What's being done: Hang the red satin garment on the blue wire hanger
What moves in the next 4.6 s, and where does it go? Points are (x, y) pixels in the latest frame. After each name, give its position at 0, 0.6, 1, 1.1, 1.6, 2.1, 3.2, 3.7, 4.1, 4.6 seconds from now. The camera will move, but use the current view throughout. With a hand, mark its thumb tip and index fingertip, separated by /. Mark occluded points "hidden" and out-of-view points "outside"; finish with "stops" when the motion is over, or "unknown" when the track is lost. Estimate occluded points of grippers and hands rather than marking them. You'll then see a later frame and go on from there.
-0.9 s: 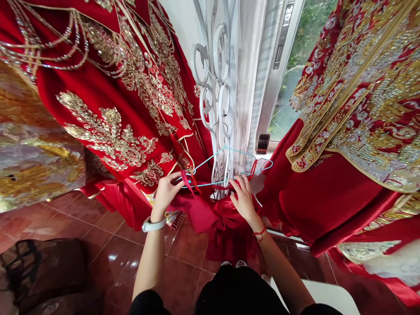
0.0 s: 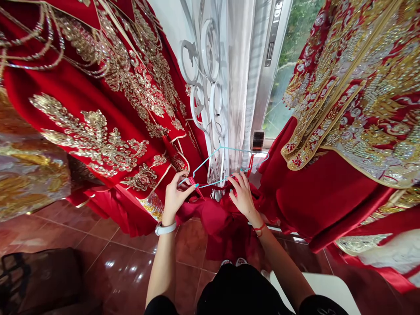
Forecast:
red satin garment: (220, 219) (226, 214) (226, 215) (227, 215) (230, 216) (232, 215) (228, 214) (228, 213) (226, 213) (222, 211)
left hand: (196, 186)/(191, 178) (195, 183)/(182, 190) (195, 184)/(183, 190) (195, 184)/(183, 190) (195, 184)/(185, 188) (197, 185)/(181, 190) (195, 183)/(180, 189) (195, 183)/(180, 188) (187, 182)/(184, 176) (183, 195)/(182, 189)
right hand: (233, 191)/(225, 179) (264, 196)/(262, 197) (269, 183)/(266, 184) (269, 181)/(267, 181) (281, 172)/(279, 169) (276, 160)/(275, 155) (257, 161)/(255, 157) (256, 164)/(254, 158) (256, 163)/(254, 157) (225, 186)/(215, 176)

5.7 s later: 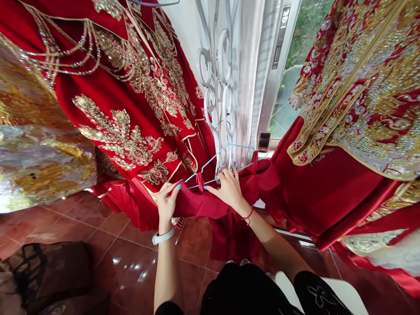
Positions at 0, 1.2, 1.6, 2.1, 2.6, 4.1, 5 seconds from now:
red satin garment: (226, 210) (231, 210) (231, 209) (232, 201) (230, 199) (232, 198) (230, 202)
left hand: (180, 186)/(182, 184) (203, 179)/(203, 170) (207, 173)/(200, 172) (207, 171)/(199, 168) (242, 185)/(243, 178) (261, 166)/(259, 163) (240, 201)/(240, 185)
right hand: (206, 186)/(216, 181) (204, 185)/(212, 186) (212, 180)/(209, 182) (268, 168)/(269, 163) (273, 164)/(273, 150) (259, 162)/(258, 149) (253, 160)/(253, 154)

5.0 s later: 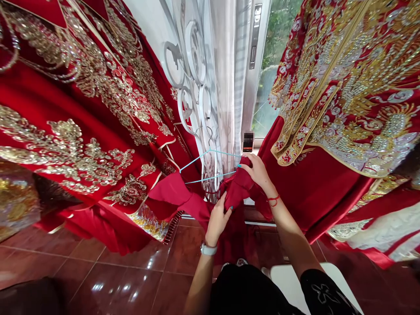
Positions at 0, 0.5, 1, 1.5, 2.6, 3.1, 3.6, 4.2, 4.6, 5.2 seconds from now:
red satin garment: (220, 210) (219, 210) (218, 211) (218, 210) (220, 211) (220, 210) (220, 212) (222, 211) (220, 216) (222, 219)
blue wire hanger: (209, 166) (209, 168) (210, 166) (211, 167) (213, 170) (212, 169) (212, 169) (213, 168) (203, 170) (199, 172)
left hand: (231, 207)/(228, 191) (226, 211)/(227, 195) (186, 181)/(172, 170) (186, 180)/(172, 172) (181, 179)/(174, 174) (179, 181)/(173, 174) (182, 179)/(172, 177) (169, 173)/(170, 179) (166, 196)/(167, 188) (180, 209)/(182, 211)
right hand: (240, 163)/(240, 157) (244, 169)/(244, 156) (237, 172)/(244, 155) (239, 172)/(246, 155) (248, 161)/(247, 154) (246, 160)/(245, 153) (247, 155)/(244, 155) (250, 151)/(244, 150) (252, 165)/(245, 163) (250, 174)/(246, 173)

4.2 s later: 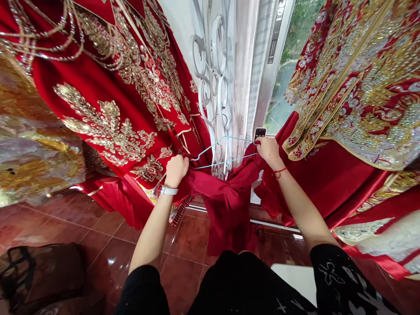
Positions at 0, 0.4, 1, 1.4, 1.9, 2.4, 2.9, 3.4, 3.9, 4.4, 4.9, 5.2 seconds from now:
red satin garment: (228, 198) (226, 203) (228, 206) (231, 209) (233, 211) (235, 212) (235, 212) (231, 211) (225, 213) (224, 212) (224, 210) (226, 208)
blue wire hanger: (225, 152) (217, 151) (213, 151) (217, 149) (220, 147) (220, 147) (220, 147) (220, 147) (220, 147) (231, 155) (227, 155) (230, 154)
left hand: (184, 158)/(184, 163) (179, 178)/(180, 172) (190, 193)/(191, 195) (201, 195)/(202, 191) (207, 198)/(205, 194) (201, 192)/(202, 199) (196, 193)/(198, 192) (190, 192)/(191, 190) (179, 186)/(179, 183) (188, 174)/(187, 171) (204, 167)/(201, 170) (205, 170)/(203, 168)
right hand: (261, 144)/(255, 143) (262, 158)/(255, 156) (259, 167)/(255, 165) (265, 171)/(260, 168) (268, 176)/(261, 173) (269, 179)/(265, 179) (275, 179)/(272, 182) (259, 171)/(258, 170) (232, 157)/(234, 163) (240, 161)/(241, 166) (236, 163)/(237, 168) (239, 163)/(239, 167)

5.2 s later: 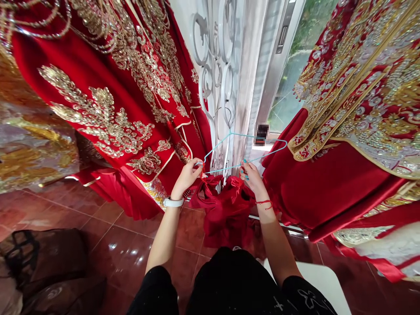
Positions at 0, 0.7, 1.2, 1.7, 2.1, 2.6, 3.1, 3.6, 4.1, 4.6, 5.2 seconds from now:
red satin garment: (224, 207) (229, 209) (232, 209) (235, 202) (235, 200) (233, 200) (229, 200) (225, 203) (228, 206) (228, 207) (224, 207)
left hand: (205, 167)/(203, 164) (204, 166)/(202, 163) (199, 166)/(197, 164) (198, 166)/(196, 163) (199, 166)/(197, 163) (197, 169)/(193, 160) (200, 201)/(203, 204) (190, 224)/(190, 226) (183, 220)/(183, 221) (183, 187)/(183, 194) (179, 177)/(176, 170)
right hand: (241, 161)/(241, 165) (267, 172)/(269, 163) (290, 180)/(302, 175) (282, 155)/(292, 143) (267, 151)/(267, 138) (263, 156)/(259, 148) (244, 166)/(236, 156) (238, 174)/(228, 167) (237, 178)/(228, 171) (236, 179)/(228, 170) (238, 176)/(228, 167)

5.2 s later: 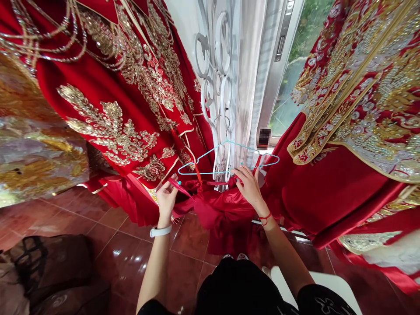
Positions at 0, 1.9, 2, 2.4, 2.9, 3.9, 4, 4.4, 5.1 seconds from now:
red satin garment: (226, 212) (228, 207) (228, 208) (231, 207) (234, 207) (230, 205) stops
left hand: (182, 182)/(179, 175) (201, 172)/(200, 170) (202, 172)/(200, 170) (202, 172)/(201, 170) (203, 172)/(201, 171) (202, 173)/(201, 172) (201, 172)/(201, 171) (197, 173)/(193, 163) (184, 182)/(183, 180)
right hand: (240, 180)/(230, 172) (264, 197)/(264, 196) (268, 193)/(265, 194) (281, 174)/(278, 175) (290, 162)/(291, 160) (265, 150)/(263, 150) (264, 152)/(262, 151) (263, 158)/(264, 147) (257, 156)/(258, 156)

